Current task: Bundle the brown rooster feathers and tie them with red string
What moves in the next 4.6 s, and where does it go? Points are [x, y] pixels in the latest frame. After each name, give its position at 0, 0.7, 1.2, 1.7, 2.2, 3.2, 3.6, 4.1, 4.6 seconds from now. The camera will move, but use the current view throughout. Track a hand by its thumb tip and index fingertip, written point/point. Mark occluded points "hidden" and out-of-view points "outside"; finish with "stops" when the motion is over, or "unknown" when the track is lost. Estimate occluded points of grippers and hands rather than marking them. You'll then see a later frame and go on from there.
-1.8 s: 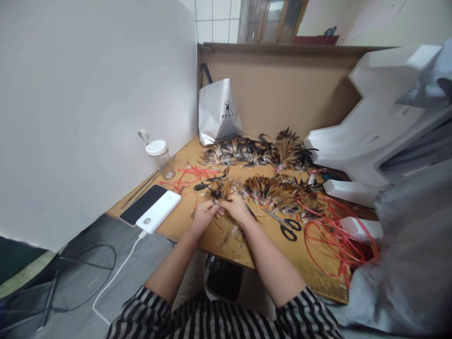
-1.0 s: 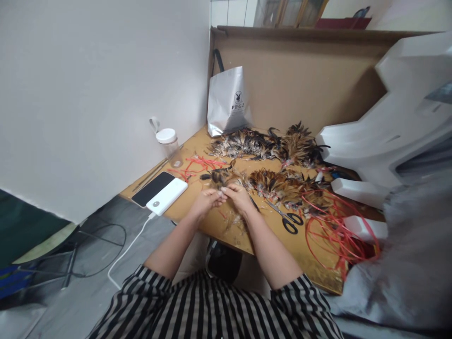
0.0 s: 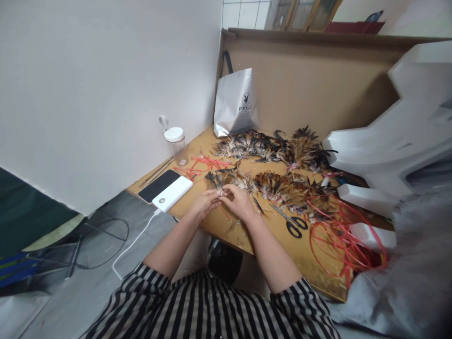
small bunch of brown rooster feathers: [218, 181] [220, 184] [181, 172] [174, 172] [209, 182] [223, 193] [224, 184] [225, 202] [225, 188]
left hand: [222, 192]/[224, 193] [223, 197]/[225, 201] [191, 182]/[193, 182] [183, 183]/[187, 183] [211, 194]/[214, 196] [229, 221]/[224, 226] [225, 198]/[223, 202] [229, 221]/[225, 226] [227, 202]/[227, 206]
right hand: [222, 198]/[221, 190] [223, 193]/[225, 196] [210, 191]/[213, 195] [205, 192]/[206, 195] [226, 201]/[229, 202] [221, 204]/[224, 208] [229, 200]/[229, 202] [228, 212]/[230, 216] [230, 208]/[228, 209]

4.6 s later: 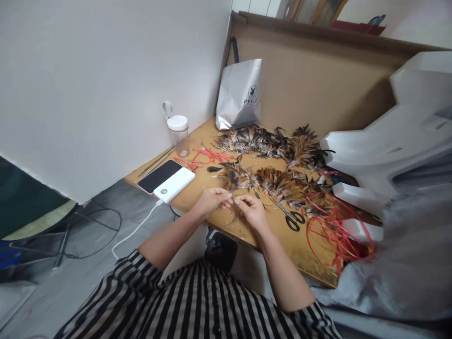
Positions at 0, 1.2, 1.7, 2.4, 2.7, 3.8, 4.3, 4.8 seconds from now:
small bunch of brown rooster feathers: [231, 181] [238, 185] [236, 184] [231, 184] [232, 184] [229, 187] [227, 189] [219, 193]
left hand: [234, 195]/[232, 199] [233, 206]/[235, 207] [228, 204]/[229, 204] [224, 196]/[226, 198] [220, 193]/[221, 196] [224, 202]/[224, 201] [222, 205]/[223, 206] [224, 207]/[221, 204]
right hand: [236, 201]/[233, 202] [237, 199]/[242, 207] [235, 197]/[241, 205] [230, 199]/[235, 204] [232, 197]/[236, 203] [229, 200]/[234, 206] [225, 201]/[230, 206] [226, 205]/[226, 201]

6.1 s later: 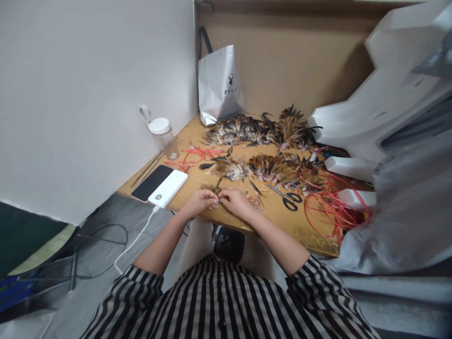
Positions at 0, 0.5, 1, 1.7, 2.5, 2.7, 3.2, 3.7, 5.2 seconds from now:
small bunch of brown rooster feathers: [214, 189] [215, 190] [216, 189] [217, 189] [216, 189] [217, 189] [220, 189] [221, 189] [250, 159]
left hand: [220, 201]/[218, 202] [220, 200]/[218, 200] [219, 202]/[218, 200] [214, 199]/[218, 199] [214, 199]/[217, 200] [214, 199]/[217, 200] [210, 201]/[212, 204] [214, 201]/[217, 198] [248, 169]/[246, 168]
right hand: [221, 199]/[218, 200] [223, 201]/[220, 204] [223, 200]/[219, 202] [219, 199]/[218, 201] [219, 198]/[217, 199] [221, 197]/[219, 199] [225, 194]/[224, 198] [226, 195]/[225, 199] [250, 165]/[252, 167]

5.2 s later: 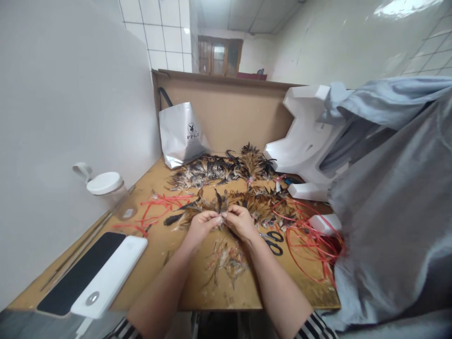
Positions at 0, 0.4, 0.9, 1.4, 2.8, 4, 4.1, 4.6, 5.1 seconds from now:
small bunch of brown rooster feathers: [221, 206] [219, 206] [212, 210] [216, 207] [221, 216] [215, 208] stops
left hand: [221, 220]/[220, 218] [219, 219]/[215, 217] [214, 220]/[212, 221] [215, 217]/[214, 218] [225, 227]/[222, 228] [219, 220]/[215, 222] stops
right hand: [223, 214]/[226, 215] [222, 217]/[223, 220] [217, 220]/[220, 223] [219, 214]/[223, 219] [222, 213]/[227, 221] [219, 214]/[222, 218] [219, 215]/[222, 219] [221, 214]/[225, 211] [222, 214]/[222, 213]

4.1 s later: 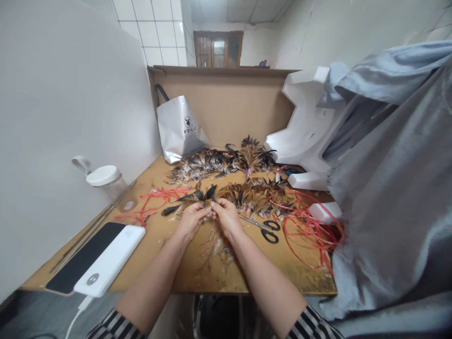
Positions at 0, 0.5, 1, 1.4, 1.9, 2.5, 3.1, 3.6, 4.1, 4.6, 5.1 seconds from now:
small bunch of brown rooster feathers: [207, 196] [206, 194] [208, 197] [208, 196] [209, 196] [210, 198] [211, 199] [209, 201] [206, 193] [211, 196] [227, 198]
right hand: [210, 202]/[214, 207] [213, 202]/[217, 199] [214, 201]/[214, 201] [213, 202]/[213, 204] [215, 200]/[216, 203] [219, 197]/[218, 197] [219, 198]/[221, 191] [218, 199]/[216, 197] [217, 198]/[214, 199] [210, 205]/[216, 208] [227, 204]/[233, 210]

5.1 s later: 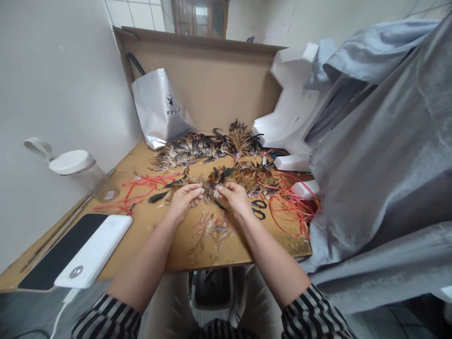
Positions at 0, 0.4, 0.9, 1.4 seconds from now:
small bunch of brown rooster feathers: [218, 180] [258, 178] [262, 181] [267, 185]
single brown feather: [203, 184] [187, 176] stops
left hand: [201, 191]/[201, 186] [193, 186]/[194, 182] [186, 185]/[188, 182] [180, 184]/[182, 181]
right hand: [218, 186]/[223, 191] [255, 188]/[259, 193] [256, 194]/[260, 193] [257, 202]/[259, 203]

